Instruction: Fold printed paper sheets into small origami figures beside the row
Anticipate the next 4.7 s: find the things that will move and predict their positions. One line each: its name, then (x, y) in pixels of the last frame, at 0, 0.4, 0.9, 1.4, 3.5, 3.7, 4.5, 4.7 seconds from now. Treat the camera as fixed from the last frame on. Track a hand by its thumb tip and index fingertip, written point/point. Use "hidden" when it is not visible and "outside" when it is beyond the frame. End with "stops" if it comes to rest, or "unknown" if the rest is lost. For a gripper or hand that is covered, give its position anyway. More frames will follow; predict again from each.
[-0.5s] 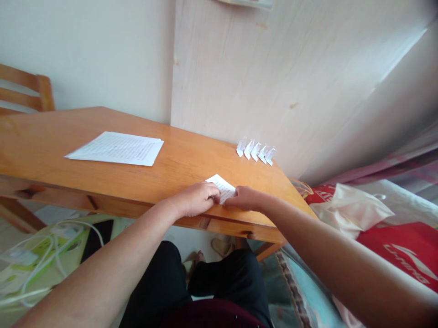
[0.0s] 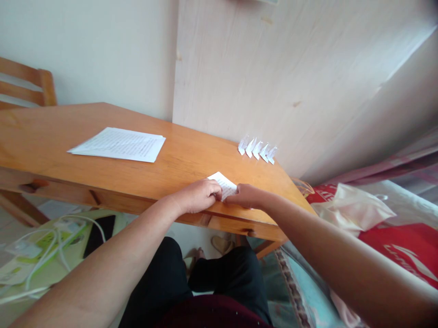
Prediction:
folded printed paper triangle: (224, 185) (224, 185) (225, 184) (227, 186) (233, 190) (233, 191) (232, 200) (234, 195)
left hand: (214, 198)/(220, 203) (214, 198)/(220, 203) (223, 198)/(223, 198) (220, 198)/(221, 197) (219, 196)/(220, 196) (216, 195)/(222, 193) (227, 215)/(229, 216) (228, 206)/(232, 207)
right hand: (226, 202)/(231, 205) (225, 202)/(232, 205) (229, 203)/(236, 206) (232, 204)/(240, 204) (264, 199)/(264, 202) (265, 199)/(262, 200) (252, 222)/(249, 213) (260, 219)/(264, 198)

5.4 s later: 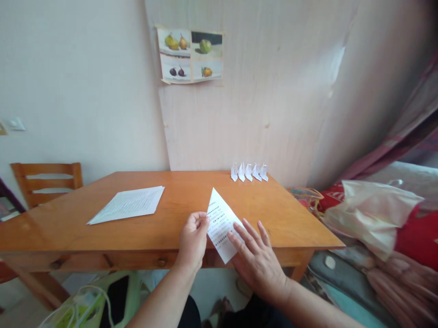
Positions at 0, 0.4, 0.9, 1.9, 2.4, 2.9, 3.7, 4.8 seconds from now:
folded printed paper triangle: (223, 224) (223, 233) (223, 232) (219, 225) stops
left hand: (210, 217)/(208, 217) (208, 231)/(211, 233) (209, 237)/(214, 239) (206, 242)/(214, 242) (205, 243)/(213, 237) (210, 243)/(222, 235) (209, 244)/(222, 235) (206, 246)/(214, 233)
right hand: (241, 257)/(228, 236) (243, 254)/(229, 242) (245, 251)/(232, 242) (234, 230)/(238, 231) (233, 222)/(238, 218) (232, 223)/(235, 218) (227, 237)/(226, 230) (228, 239)/(226, 230)

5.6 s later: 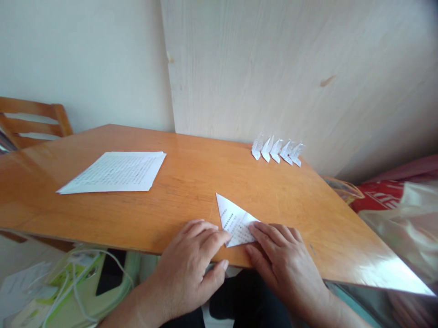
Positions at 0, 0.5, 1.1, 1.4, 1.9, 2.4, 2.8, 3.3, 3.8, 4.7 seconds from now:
folded printed paper triangle: (235, 223) (236, 223) (235, 223) (235, 222) (234, 223) (235, 222) (235, 222) (238, 220) (242, 221) (247, 225)
left hand: (221, 261)/(233, 240) (227, 263)/(235, 253) (223, 262)/(236, 247) (224, 260)/(237, 247) (220, 262)/(232, 240) (229, 263)/(238, 249) (229, 257)/(238, 251) (233, 239)/(227, 251) (234, 237)/(253, 231) (236, 237)/(249, 234)
right hand: (252, 247)/(249, 230) (254, 247)/(249, 233) (254, 247)/(249, 232) (255, 246)/(250, 231) (254, 247)/(249, 231) (254, 246)/(248, 231) (253, 246)/(248, 228) (250, 244)/(248, 234) (251, 244)/(247, 232) (240, 275)/(240, 244)

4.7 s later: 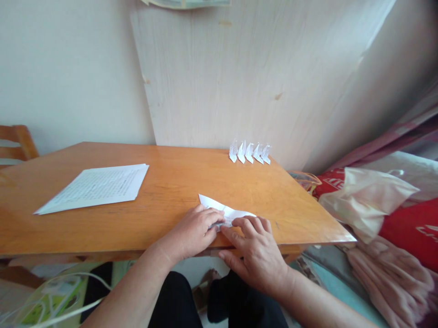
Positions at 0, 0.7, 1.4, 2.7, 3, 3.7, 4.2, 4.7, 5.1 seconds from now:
folded printed paper triangle: (225, 215) (227, 216) (226, 216) (225, 215) (223, 214) (215, 211) stops
left hand: (218, 227)/(229, 223) (218, 228)/(228, 222) (215, 228)/(226, 221) (218, 226)/(229, 222) (218, 226)/(233, 221) (220, 228)/(234, 226) (215, 225)/(228, 209) (215, 227)/(228, 215) (214, 227)/(227, 216)
right hand: (221, 254)/(221, 231) (232, 253)/(235, 226) (254, 241)/(257, 223) (248, 218)/(247, 220) (244, 220)/(242, 222) (231, 228)/(227, 230) (224, 231)/(227, 232) (219, 231)/(227, 234) (223, 230)/(226, 233)

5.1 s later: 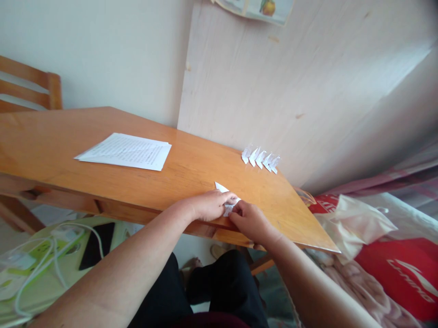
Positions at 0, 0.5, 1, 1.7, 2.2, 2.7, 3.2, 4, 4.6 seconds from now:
folded printed paper triangle: (229, 200) (228, 199) (230, 199) (235, 203) (236, 204) (237, 204) (237, 204) (238, 204) (243, 215)
left hand: (227, 211)/(239, 205) (229, 211)/(238, 205) (228, 212)/(239, 202) (223, 212)/(237, 202) (224, 212)/(236, 202) (223, 211)/(236, 201) (221, 211)/(235, 201) (224, 222)/(227, 213) (227, 236)/(227, 238)
right hand: (233, 215)/(235, 218) (233, 217)/(236, 220) (235, 218)/(237, 217) (252, 217)/(259, 217) (260, 216)/(267, 217) (263, 216)/(268, 217) (265, 215)/(268, 214) (273, 212)/(273, 220) (243, 231)/(231, 240)

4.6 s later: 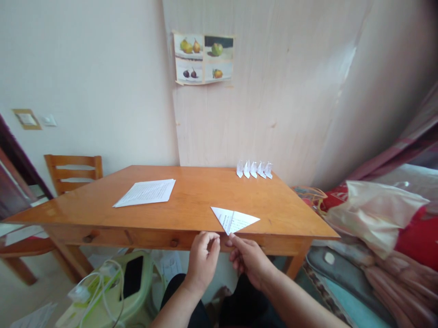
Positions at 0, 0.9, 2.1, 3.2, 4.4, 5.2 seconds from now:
folded printed paper triangle: (233, 220) (223, 228) (233, 252) (240, 253) (234, 252) (245, 257)
left hand: (219, 239)/(221, 241) (226, 243)/(228, 236) (229, 256)/(231, 255) (228, 258)/(228, 241) (236, 272)/(224, 230) (234, 276)/(230, 233)
right hand: (233, 233)/(228, 245) (225, 248)/(225, 256) (242, 254)/(241, 243) (252, 257)/(253, 261) (242, 246)/(244, 254) (245, 271)/(232, 260)

